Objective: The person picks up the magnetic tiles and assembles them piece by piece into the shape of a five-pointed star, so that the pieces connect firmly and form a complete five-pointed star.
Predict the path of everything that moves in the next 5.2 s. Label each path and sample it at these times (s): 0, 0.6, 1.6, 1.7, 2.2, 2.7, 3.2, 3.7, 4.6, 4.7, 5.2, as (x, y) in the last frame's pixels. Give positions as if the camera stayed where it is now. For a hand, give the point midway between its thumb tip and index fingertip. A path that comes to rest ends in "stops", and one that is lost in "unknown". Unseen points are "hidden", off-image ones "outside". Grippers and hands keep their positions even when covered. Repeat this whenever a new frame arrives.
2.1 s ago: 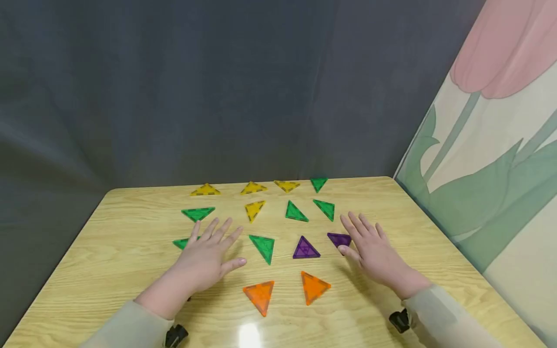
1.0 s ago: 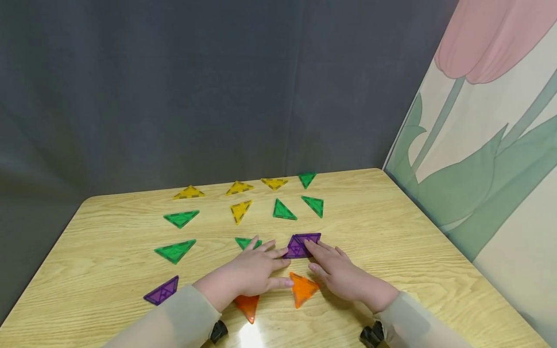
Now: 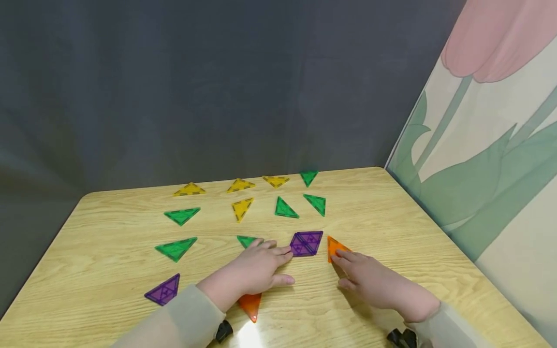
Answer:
purple triangle tile: (300, 247) (297, 248) (297, 248) (297, 248) (294, 245) (293, 245) (293, 245) (293, 245) (293, 245) (293, 244) (288, 243)
orange triangle tile: (336, 248) (325, 248) (326, 248) (326, 248) (324, 250) (323, 250) (323, 250) (323, 250) (323, 249) stops
orange triangle tile: (251, 304) (251, 304) (295, 269) (295, 268) (293, 262) (292, 263) (292, 263) (292, 263) (292, 263) (291, 261) (277, 270)
purple triangle tile: (165, 291) (165, 291) (165, 291) (165, 291) (165, 291) (165, 291) (224, 308) (321, 308) (322, 266) stops
left hand: (300, 267) (289, 270) (307, 303) (308, 300) (306, 292) (189, 325) (232, 346) (325, 343) (343, 299) stops

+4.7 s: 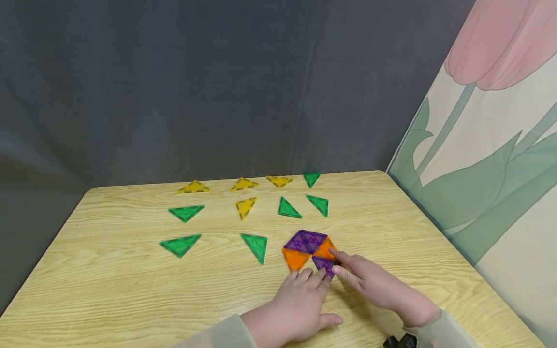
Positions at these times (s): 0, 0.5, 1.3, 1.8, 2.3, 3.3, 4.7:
green triangle tile: (180, 245) (180, 245) (180, 245) (184, 240) (207, 257) (214, 258) (214, 258)
green triangle tile: (256, 246) (256, 246) (256, 246) (250, 243) (234, 247) (230, 253) (230, 253)
left hand: (344, 298) (343, 299) (190, 261) (202, 247) (212, 269) (206, 237) unknown
right hand: (337, 258) (334, 259) (270, 249) (258, 257) (240, 260) (242, 236) (243, 208)

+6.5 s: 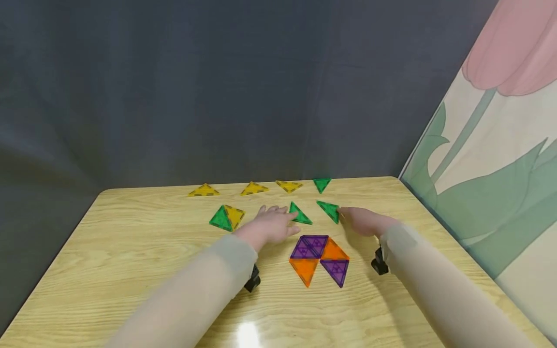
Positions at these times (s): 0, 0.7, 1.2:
green triangle tile: (331, 210) (315, 212) (315, 215)
right hand: (349, 213) (329, 220) unknown

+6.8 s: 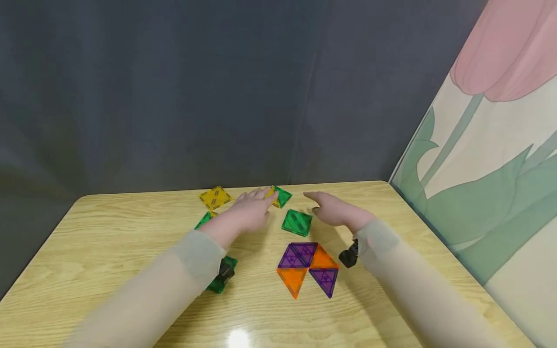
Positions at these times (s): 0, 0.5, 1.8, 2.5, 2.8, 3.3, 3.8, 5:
purple triangle tile: (291, 258) (288, 263) (260, 297) (260, 297) (260, 298) (260, 299) (262, 304) (260, 298)
purple triangle tile: (305, 251) (301, 256) (277, 286) (276, 286) (276, 286) (278, 288) (279, 294) (279, 285)
orange triangle tile: (323, 259) (317, 264) (296, 296) (295, 296) (295, 297) (296, 297) (297, 304) (296, 298)
orange triangle tile: (292, 279) (290, 286) (260, 324) (260, 324) (261, 325) (260, 327) (262, 334) (259, 329)
purple triangle tile: (326, 279) (321, 285) (298, 322) (298, 322) (299, 323) (298, 323) (299, 334) (298, 328)
left hand: (281, 208) (285, 296) (239, 301) (239, 299) (243, 303) (250, 310) (255, 310) (254, 306)
right hand: (314, 206) (335, 274) (334, 294) (329, 296) (327, 294) (318, 293) (315, 305) (314, 306)

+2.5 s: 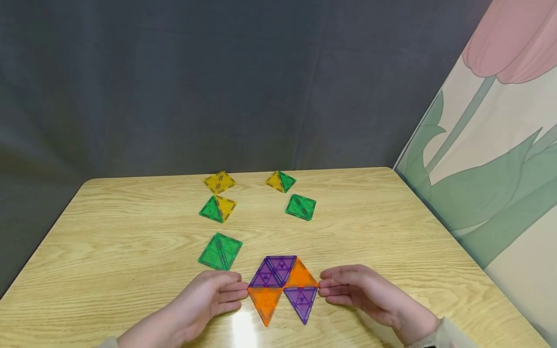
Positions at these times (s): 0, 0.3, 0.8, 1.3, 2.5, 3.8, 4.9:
orange triangle tile: (299, 276) (299, 276) (301, 277) (301, 284) (300, 278) (296, 274) (292, 267)
orange triangle tile: (265, 302) (266, 303) (266, 304) (267, 311) (265, 306) (270, 296) (272, 292)
purple triangle tile: (302, 301) (303, 301) (302, 301) (303, 311) (302, 305) (294, 295) (290, 288)
left hand: (245, 278) (249, 281) (256, 288) (260, 288) (259, 285) (258, 290) (191, 250)
right hand: (333, 276) (331, 274) (322, 274) (319, 284) (318, 285) (313, 286) (295, 227)

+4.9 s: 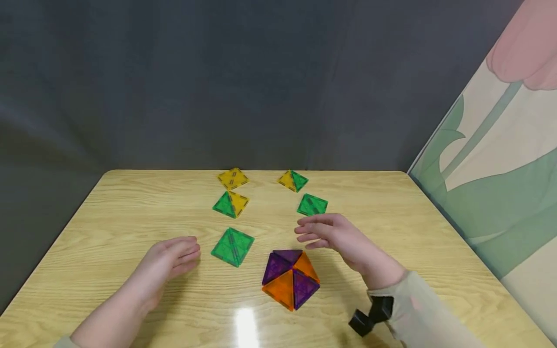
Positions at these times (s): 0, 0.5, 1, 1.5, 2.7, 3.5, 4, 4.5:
green triangle tile: (225, 248) (225, 248) (226, 247) (224, 247) (226, 254) (225, 257) (244, 239) (269, 242)
green triangle tile: (241, 246) (241, 246) (242, 245) (242, 245) (241, 252) (241, 254) (263, 238) (288, 241)
left hand: (206, 243) (210, 245) (211, 244) (211, 245) (227, 249) (235, 244) (241, 235) (268, 235)
right hand: (308, 226) (264, 228) (262, 230) (264, 230) (261, 236) (255, 243) (277, 233) (305, 238)

